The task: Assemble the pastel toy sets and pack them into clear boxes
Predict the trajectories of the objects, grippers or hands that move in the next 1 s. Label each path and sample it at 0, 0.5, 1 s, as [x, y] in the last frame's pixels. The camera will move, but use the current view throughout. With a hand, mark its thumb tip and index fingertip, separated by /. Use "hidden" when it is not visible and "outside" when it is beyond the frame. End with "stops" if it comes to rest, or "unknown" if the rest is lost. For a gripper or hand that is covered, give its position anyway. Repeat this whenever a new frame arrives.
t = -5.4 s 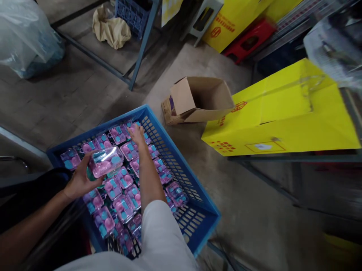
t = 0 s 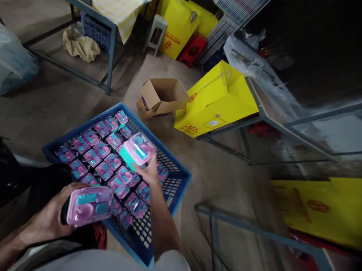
pink and teal toy box with clear lid: [89, 206] [82, 190] [88, 185]
left hand: [75, 222]/[87, 187] [73, 205]/[77, 175] [80, 199]/[83, 171]

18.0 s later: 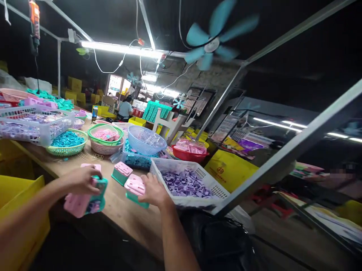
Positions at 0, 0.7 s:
teal toy box with pink top and sticker: [86, 198] [121, 186]
left hand: [94, 185]/[95, 177] [119, 193]/[109, 175]
right hand: [139, 198]/[141, 182] [147, 178]/[149, 180]

